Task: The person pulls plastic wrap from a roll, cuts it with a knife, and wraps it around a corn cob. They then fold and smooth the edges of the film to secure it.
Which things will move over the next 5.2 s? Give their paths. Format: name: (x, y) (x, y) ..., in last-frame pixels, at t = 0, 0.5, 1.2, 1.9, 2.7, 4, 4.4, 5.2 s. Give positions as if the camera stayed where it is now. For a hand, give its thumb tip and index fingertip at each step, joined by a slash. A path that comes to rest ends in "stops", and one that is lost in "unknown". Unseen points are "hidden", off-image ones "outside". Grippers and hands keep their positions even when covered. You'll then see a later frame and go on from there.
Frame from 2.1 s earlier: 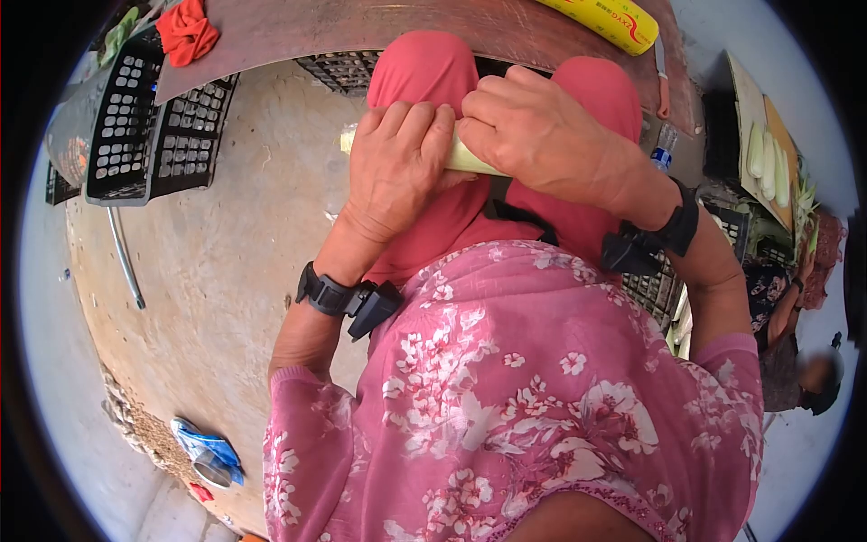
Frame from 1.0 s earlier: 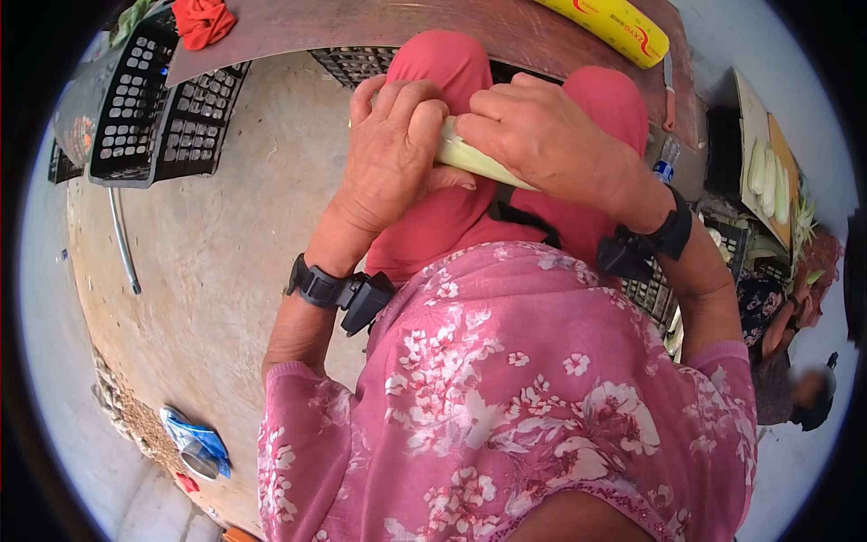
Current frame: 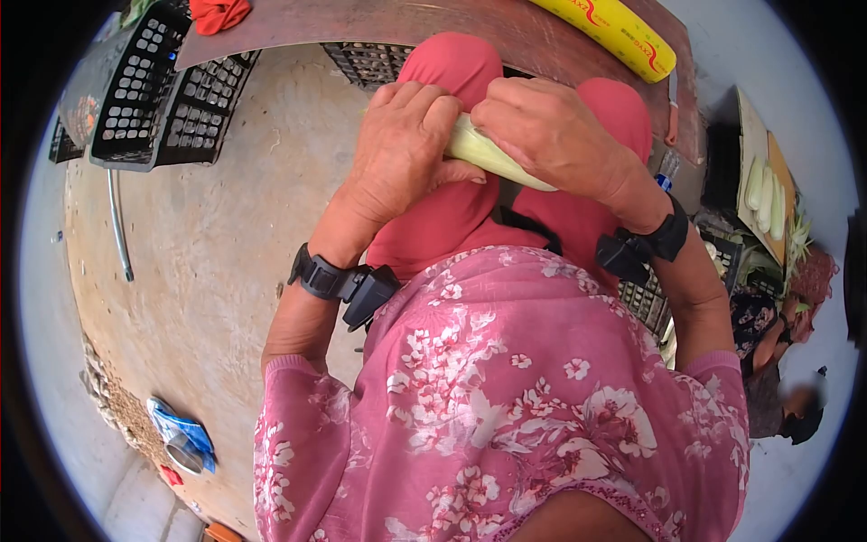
corn cob in plastic wrap: (467, 144) (465, 143) (468, 152) (421, 166) (434, 155) (464, 187) (459, 190) (452, 193)
left hand: (479, 178)/(456, 111) (479, 174)/(455, 112) (483, 176)/(472, 109) (434, 194)/(402, 159) (471, 200)/(441, 127) (461, 213)/(459, 162) (457, 213)/(447, 164) (450, 212)/(438, 166)
right hand: (491, 138)/(499, 127) (486, 134)/(491, 119) (486, 150)/(481, 133) (460, 187)/(455, 173) (472, 188)/(454, 172) (551, 152)/(537, 146) (544, 165)/(531, 154) (554, 178)/(550, 170)

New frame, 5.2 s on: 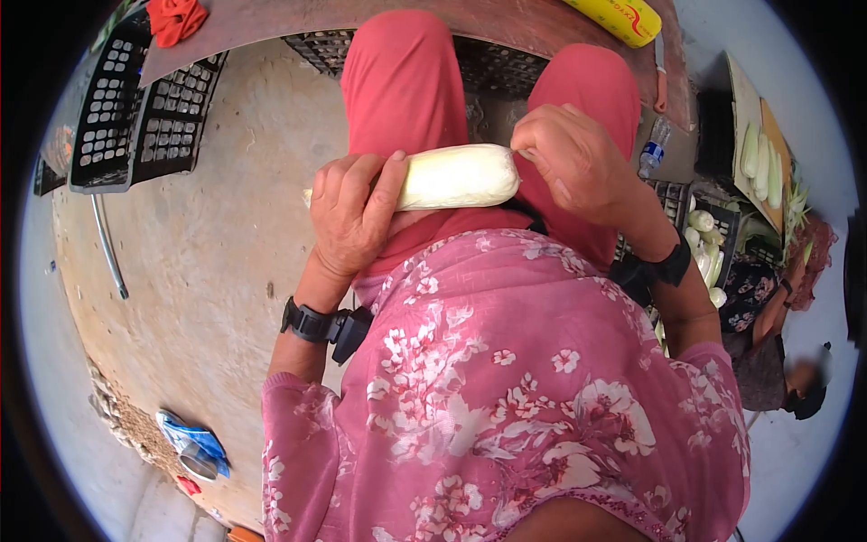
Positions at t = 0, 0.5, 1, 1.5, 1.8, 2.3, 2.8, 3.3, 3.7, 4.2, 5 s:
corn cob in plastic wrap: (423, 180) (425, 179) (430, 171) (427, 171) (427, 169) (431, 169) (434, 161) (409, 196) (418, 231) (437, 229) (439, 227)
left hand: (424, 200)/(404, 153) (429, 200)/(410, 151) (438, 199)/(419, 140) (437, 200)/(416, 138) (436, 199)/(416, 136) (438, 202)/(419, 135) (441, 196)/(416, 129) (425, 226)/(391, 183) (436, 259)/(402, 224) (429, 217)/(428, 203) (428, 195)/(430, 189)
right hand: (533, 156)/(526, 147) (534, 165)/(533, 162) (521, 174)/(514, 150) (510, 161)/(516, 157) (528, 172)/(529, 167) (531, 184)/(537, 176) (528, 164)/(537, 159) (494, 168)/(501, 164) (498, 202)/(499, 195) stops

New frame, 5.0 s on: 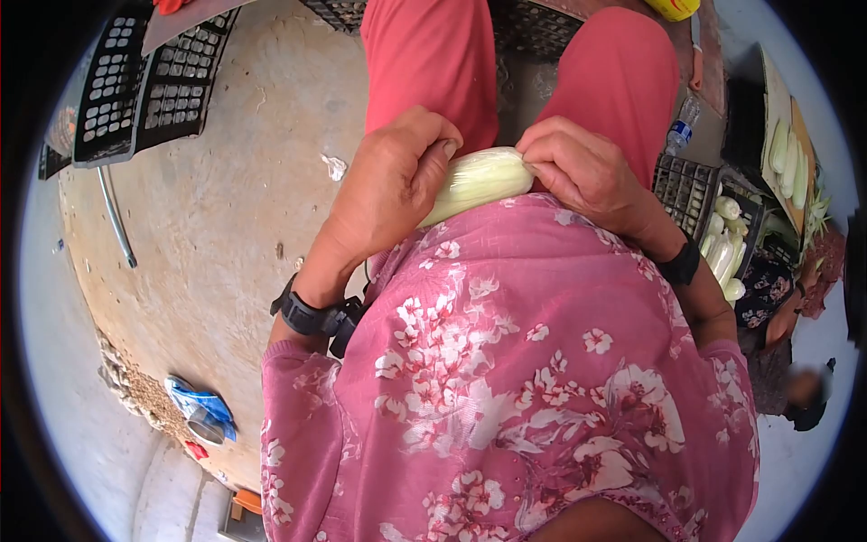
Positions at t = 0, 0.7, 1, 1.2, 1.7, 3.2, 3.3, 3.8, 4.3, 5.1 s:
corn cob in plastic wrap: (461, 186) (468, 185) (469, 181) (470, 180) (477, 181) (479, 177) (478, 177) (472, 180) (482, 178) (465, 158)
left hand: (450, 150)/(453, 143) (468, 152)/(474, 147) (465, 141)/(467, 134) (466, 140)/(471, 132) (481, 150)/(480, 142) (481, 142)/(479, 138) (482, 144)/(479, 140) (477, 199)/(476, 148) (497, 203)/(492, 144) (469, 203)/(449, 104)
right hand: (532, 168)/(532, 158) (531, 164)/(532, 155) (535, 152)/(533, 143) (528, 148)/(526, 141) (521, 139)/(521, 129) (522, 140)/(527, 135) (525, 143)/(528, 138) (540, 173)/(545, 164) (546, 175)/(540, 165) (508, 163)/(514, 103)

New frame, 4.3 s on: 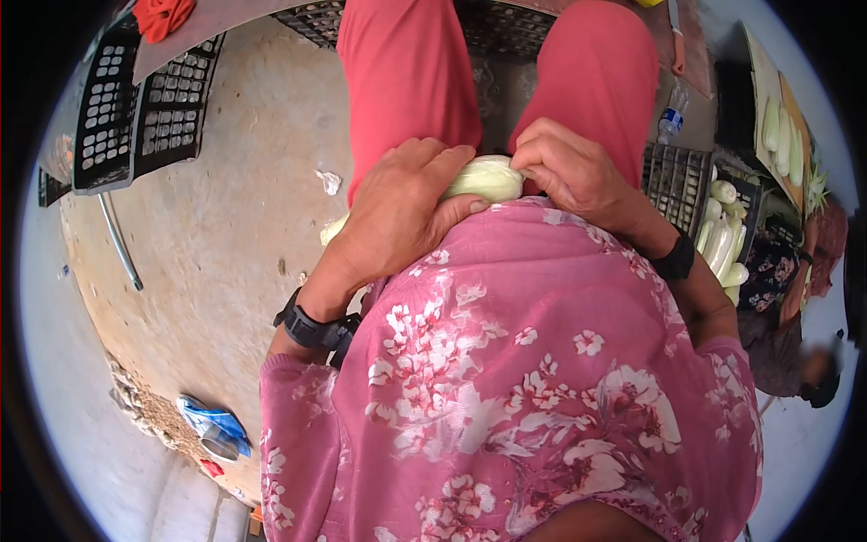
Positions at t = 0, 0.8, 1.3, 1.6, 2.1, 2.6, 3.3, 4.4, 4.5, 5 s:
corn cob in plastic wrap: (463, 183) (438, 165) (435, 174) (448, 183) (455, 173) (457, 166) (422, 137) (450, 137) (448, 131) (444, 156)
left hand: (480, 206)/(471, 148) (446, 208)/(422, 114) (464, 230)/(434, 120) (470, 234)/(455, 129) (482, 225)/(449, 122) (482, 209)/(468, 113) (439, 186)/(402, 59) (499, 200)/(453, 73) (499, 181)/(456, 76) (479, 198)/(458, 93)
right hand: (527, 174)/(519, 165) (482, 166)/(474, 107) (495, 135)/(464, 93) (468, 139)/(465, 126) (483, 120)/(493, 112) (498, 139)/(502, 132) (506, 148)/(512, 79) (502, 105)/(531, 96) (500, 95)/(525, 86) (462, 124)/(476, 93)

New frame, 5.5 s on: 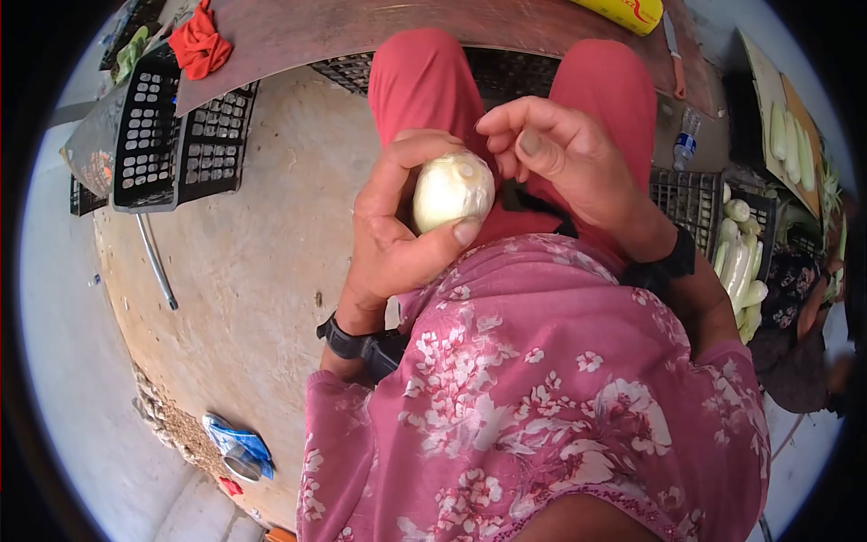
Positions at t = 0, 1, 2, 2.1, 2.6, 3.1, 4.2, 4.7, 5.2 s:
corn cob in plastic wrap: (451, 196) (454, 174) (486, 170) (490, 170) (489, 162) (505, 145) (511, 150) (540, 109) (496, 175)
left hand: (473, 225)/(456, 150) (493, 199)/(412, 98) (391, 120)/(437, 111) (423, 124)/(477, 131) (528, 199)/(509, 147) (546, 202)/(506, 126) (527, 173)/(522, 129) (474, 69)/(513, 57) (424, 120)/(462, 100)
right hand: (513, 134)/(481, 135) (470, 214)/(454, 110) (537, 118)/(508, 73) (549, 115)/(517, 69) (556, 91)/(518, 61) (557, 66)/(524, 57) (565, 24)/(522, 44) outside/(466, 5) (362, 103)/(373, 124)

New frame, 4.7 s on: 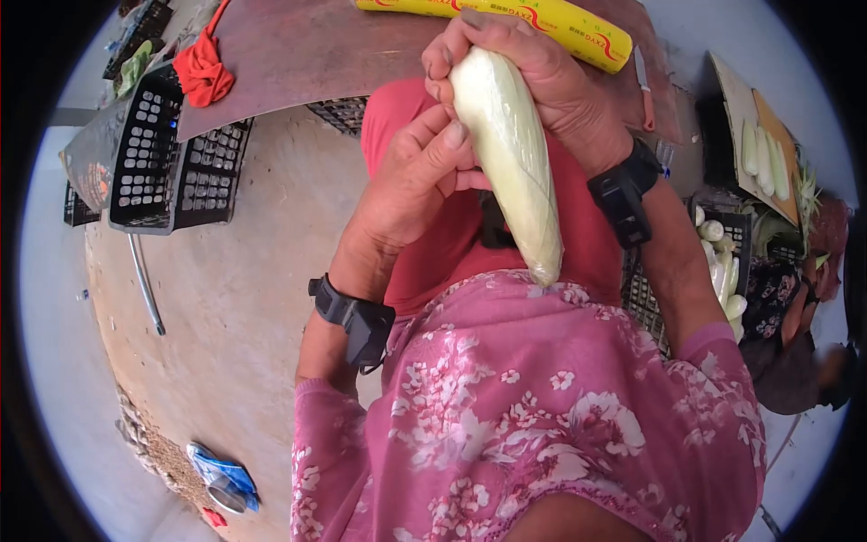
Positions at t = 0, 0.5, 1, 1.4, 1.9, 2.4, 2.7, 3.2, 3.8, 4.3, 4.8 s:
corn cob in plastic wrap: (511, 156) (474, 214) (451, 228) (438, 228) stops
left hand: (456, 123)/(489, 109) (412, 166)/(445, 147) (367, 166)/(400, 164) (364, 168)/(392, 187) (370, 166)/(391, 195) (373, 165)/(395, 190) (374, 166)/(399, 187) (375, 166)/(401, 192) stops
right hand: (475, 19)/(450, 63) (359, 150)/(367, 168) (372, 115)/(370, 134) (455, 234)/(459, 215) (446, 226)/(457, 217) (450, 215)/(457, 213) (456, 224)/(462, 217) (456, 221)/(463, 217) (446, 225)/(457, 213) stops

